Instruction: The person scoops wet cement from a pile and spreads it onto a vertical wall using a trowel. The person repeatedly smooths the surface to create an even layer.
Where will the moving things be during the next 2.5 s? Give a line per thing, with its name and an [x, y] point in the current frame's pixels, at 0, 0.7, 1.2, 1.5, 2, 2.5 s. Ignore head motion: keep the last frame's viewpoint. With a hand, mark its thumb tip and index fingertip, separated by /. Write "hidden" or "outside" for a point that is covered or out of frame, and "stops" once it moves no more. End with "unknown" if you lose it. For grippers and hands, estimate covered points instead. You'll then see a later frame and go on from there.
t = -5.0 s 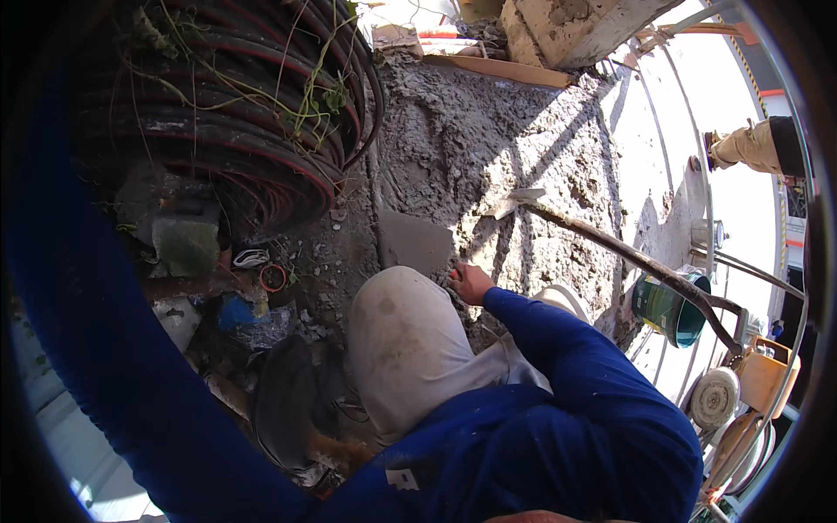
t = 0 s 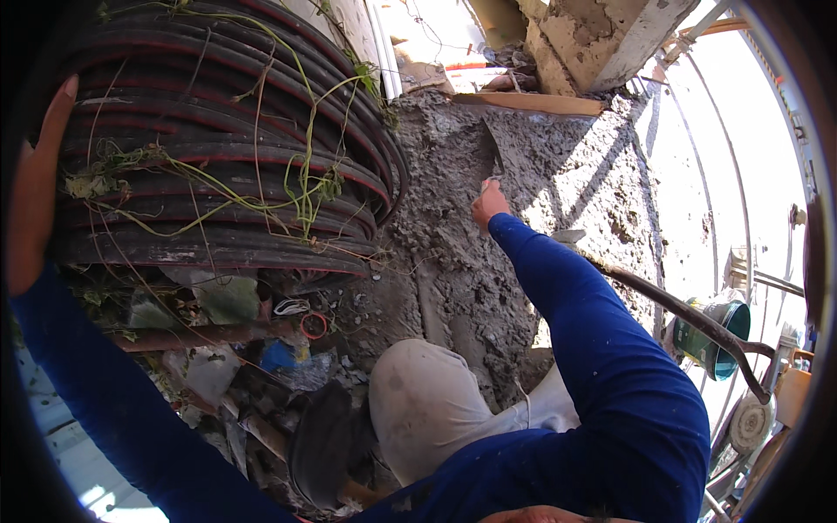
pointed metal trowel: [492, 154] [433, 189] [474, 275] [516, 266] [479, 285] [495, 292]
right hand: [482, 215]/[480, 197] [448, 238]/[456, 227] [504, 323]/[502, 307] [530, 311]/[535, 305] [501, 320]/[504, 319] [513, 322]/[517, 322]

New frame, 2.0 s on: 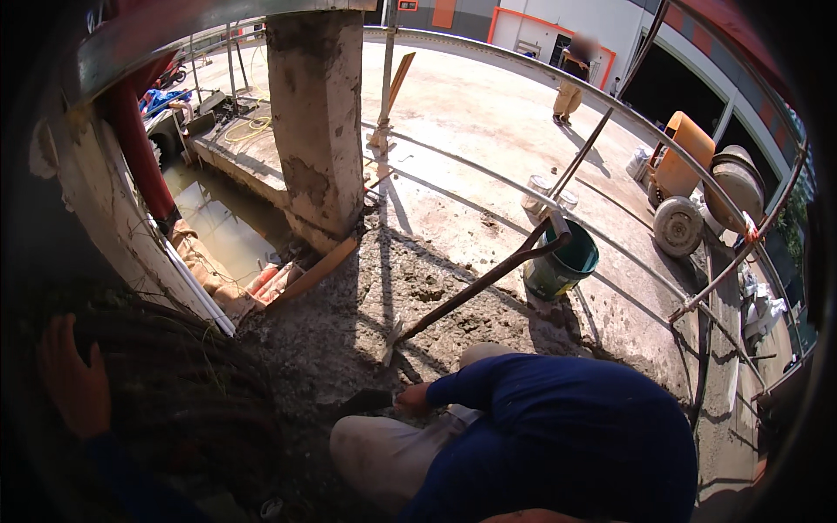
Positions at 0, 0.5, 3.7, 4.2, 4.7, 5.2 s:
pointed metal trowel: [366, 403] [380, 398] [372, 440] [363, 416] [390, 394] [403, 379]
right hand: [398, 409]/[403, 408] [407, 403]/[413, 402] [413, 431]/[415, 423] [405, 422]/[410, 415] [436, 408]/[443, 401] [450, 397]/[460, 391]

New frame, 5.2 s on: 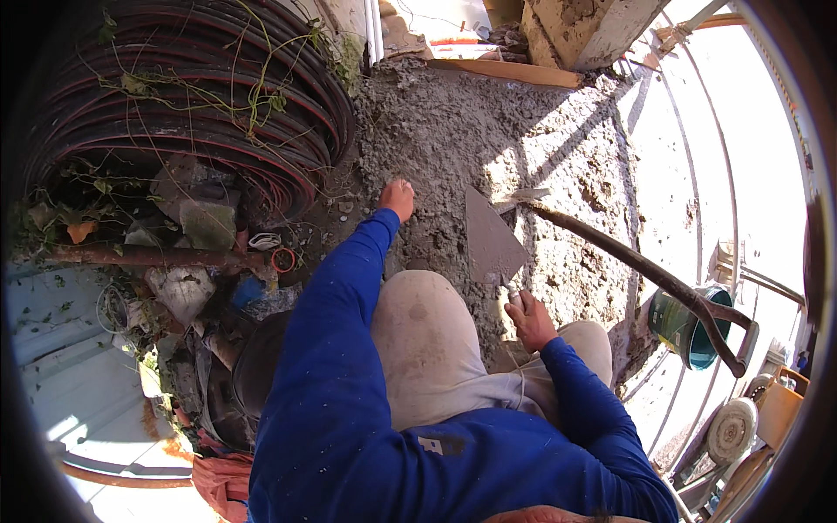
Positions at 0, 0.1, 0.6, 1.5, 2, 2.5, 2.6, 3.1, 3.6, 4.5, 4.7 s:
pointed metal trowel: [493, 243] [494, 243] [535, 304] [527, 276] [507, 244] [531, 291] [540, 302] [544, 294] [576, 353] [519, 344] [505, 336]
left hand: [407, 184]/[409, 194] [395, 199]/[397, 209] [346, 283]/[362, 293] [240, 396]/[260, 386] [247, 435]/[267, 429] [282, 437]/[283, 427] [217, 460]/[216, 443] unknown
right hand: [507, 307]/[519, 310] [509, 310]/[520, 315] [574, 373]/[586, 360] [564, 328]/[575, 328] [558, 293]/[567, 289] [590, 339]/[600, 321] [604, 349]/[613, 330] [618, 338]/[613, 307] [611, 418]/[614, 394] [552, 380]/[562, 373] [540, 378]/[548, 366]

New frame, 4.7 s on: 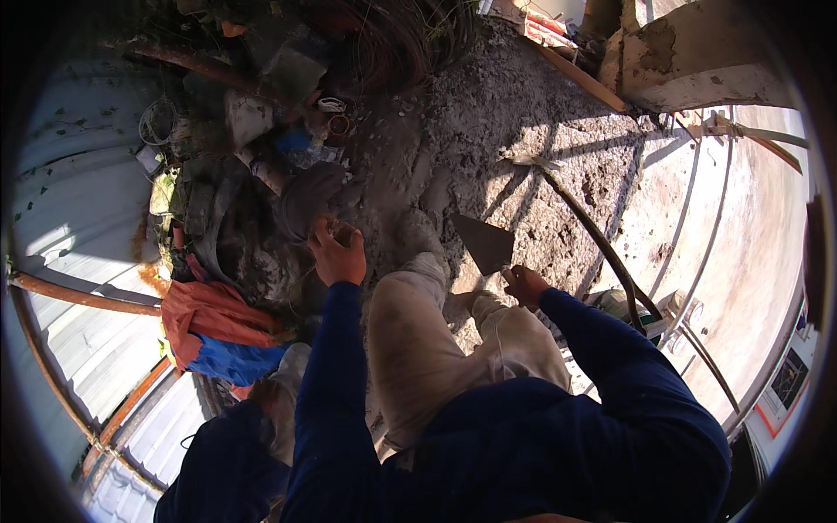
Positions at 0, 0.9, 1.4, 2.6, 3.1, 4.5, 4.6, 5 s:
pointed metal trowel: [487, 246] [423, 241] [493, 192] [452, 99] [450, 140] [395, 154] [412, 165] [463, 192]
left hand: [353, 235]/[318, 222] [358, 243]/[324, 227] [344, 241]/[315, 225] [332, 235]/[310, 204] [405, 159]/[390, 154] [525, 333]/[516, 326] [523, 335]/[515, 328] [520, 342]/[507, 338]
right hand: [500, 286]/[507, 282] [444, 288]/[448, 274] [499, 243]/[504, 227] [500, 135]/[484, 118] [483, 189]/[477, 170] [439, 186]/[430, 169] [450, 198]/[442, 180] [481, 235]/[488, 217]

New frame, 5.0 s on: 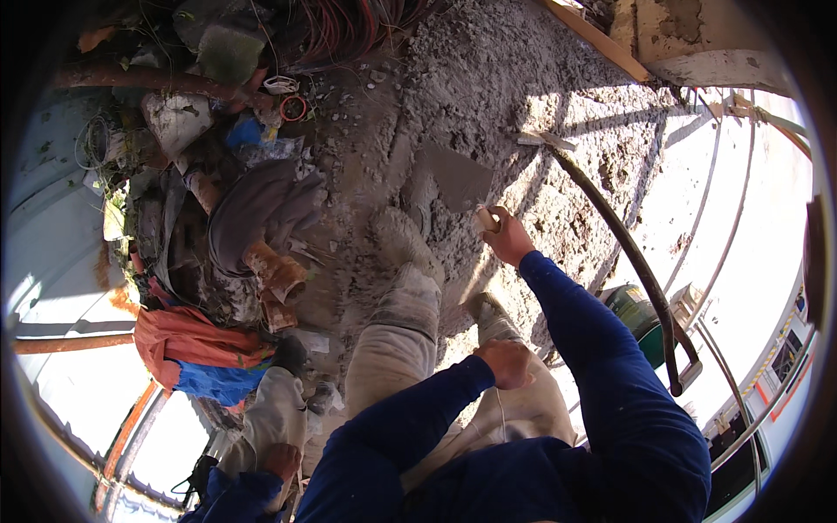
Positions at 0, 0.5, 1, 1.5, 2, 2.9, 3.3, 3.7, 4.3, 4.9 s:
pointed metal trowel: [458, 179] [466, 101] [432, 169] [468, 163] [511, 251] [554, 329] [537, 293] [545, 281] [541, 281] [541, 248]
D-handle shovel: [625, 241] [625, 241] [625, 241] [625, 241] [625, 241] [612, 241] [557, 254] [639, 304] [495, 276] [479, 303]
left hand: [530, 379]/[513, 372] [515, 397]/[500, 389] [505, 394]/[491, 384] [508, 397]/[493, 387] [508, 370]/[499, 361] [635, 324]/[656, 311] [562, 363]/[576, 354] [676, 484]/[701, 470] [514, 373]/[511, 358] [499, 377]/[498, 372]
right hand: [483, 235]/[490, 211] [491, 141]/[497, 135] [474, 202]/[479, 199] [470, 234]/[481, 225] [524, 314]/[526, 306] [547, 351]/[547, 348] [524, 354]/[523, 349] [529, 344]/[529, 338] [538, 338]/[536, 334] [537, 308]/[537, 308]

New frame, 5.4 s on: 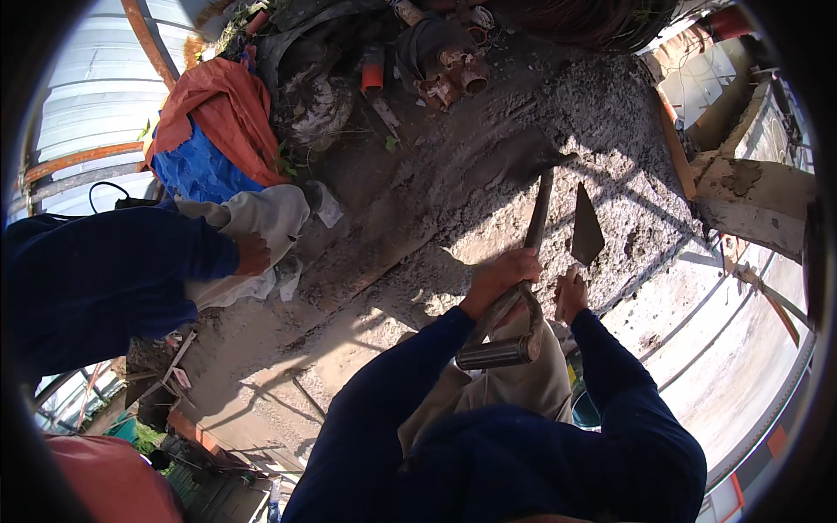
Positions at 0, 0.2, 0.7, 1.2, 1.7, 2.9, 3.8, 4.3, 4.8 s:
pointed metal trowel: [586, 233] [571, 238] [491, 250] [420, 265] [389, 303] [476, 281] [483, 272] [523, 261] [566, 286]
D-handle shovel: [532, 242] [497, 259] [385, 364] [292, 396] [316, 371] [324, 349] [341, 323] [417, 261] [548, 49]
left hand: [530, 294]/[533, 281] [483, 335]/[478, 322] [350, 433]/[338, 415] [266, 434]/[264, 419] [299, 409]/[297, 400] [325, 373]/[316, 365] [332, 377]/[325, 359] [443, 338]/[442, 294] [631, 69]/[636, 39]
right hand: [560, 277]/[562, 278] [547, 285]/[549, 287] [491, 299]/[493, 302] [442, 316]/[446, 315] [418, 351]/[424, 349] [485, 327]/[490, 328] [487, 333]/[487, 324] [502, 324]/[509, 315] [534, 327]/[537, 321]

